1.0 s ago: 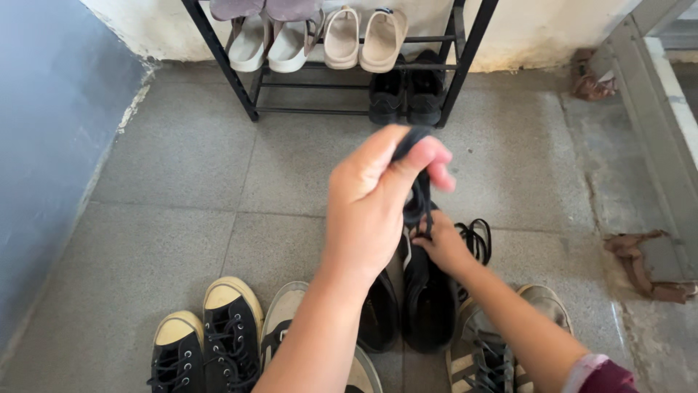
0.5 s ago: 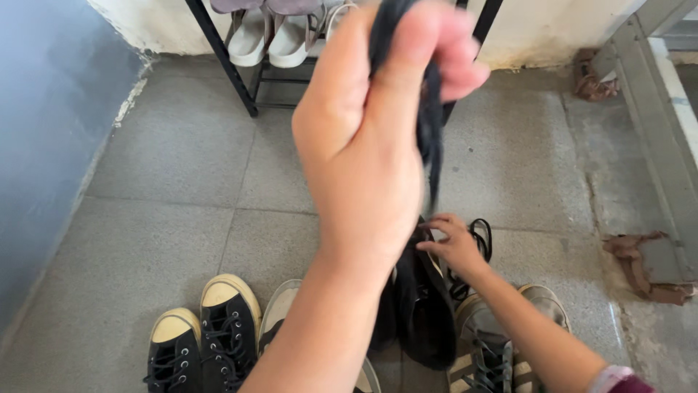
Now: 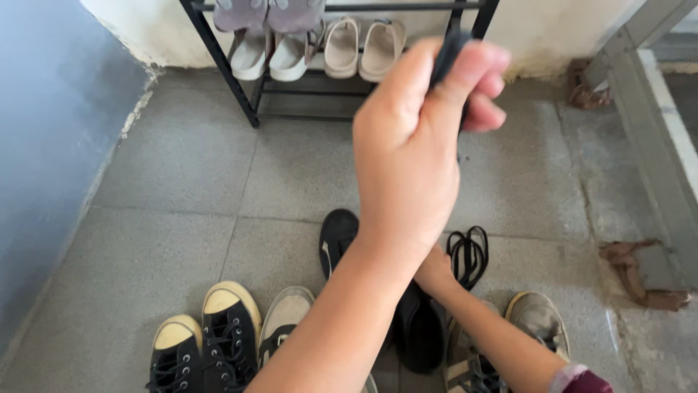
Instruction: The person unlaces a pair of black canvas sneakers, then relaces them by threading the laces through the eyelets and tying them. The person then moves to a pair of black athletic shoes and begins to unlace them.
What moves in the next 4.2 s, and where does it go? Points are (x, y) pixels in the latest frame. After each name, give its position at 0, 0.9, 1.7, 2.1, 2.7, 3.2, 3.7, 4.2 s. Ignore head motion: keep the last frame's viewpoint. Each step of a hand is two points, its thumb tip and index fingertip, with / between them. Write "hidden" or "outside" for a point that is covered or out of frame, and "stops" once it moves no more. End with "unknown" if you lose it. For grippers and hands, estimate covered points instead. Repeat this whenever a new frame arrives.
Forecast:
black shoelace: (449, 60) (441, 153) (406, 200) (421, 197) (404, 202) (402, 203) (402, 202) (400, 209)
left hand: (479, 64)/(501, 78) (436, 172)/(397, 169) (363, 217)/(366, 213) (392, 201)/(397, 189) (400, 272)/(399, 260) (399, 275)/(401, 261) (388, 246)/(385, 250) (394, 277)/(393, 273)
right hand: (401, 259)/(405, 245) (491, 152)/(464, 160) (562, 143)/(551, 136) (556, 157)/(555, 148) (420, 271)/(421, 266) (412, 267)/(413, 261) (404, 272)/(399, 255) (410, 272)/(413, 248)

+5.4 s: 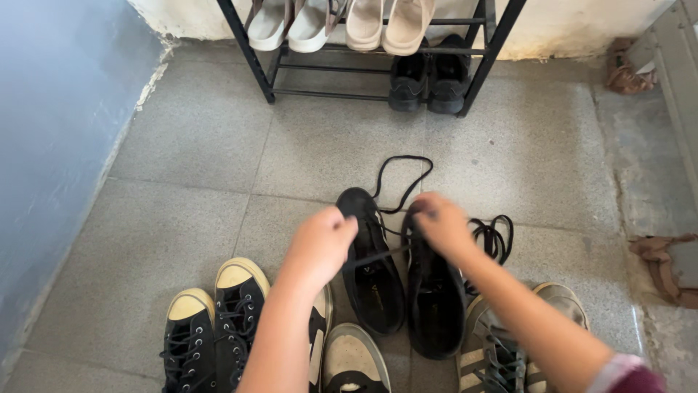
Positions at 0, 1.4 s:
black shoelace: (376, 257) (390, 190)
left hand: (353, 222)/(342, 240) (357, 201)/(362, 201)
right hand: (417, 215)/(418, 199) (508, 156)/(499, 155)

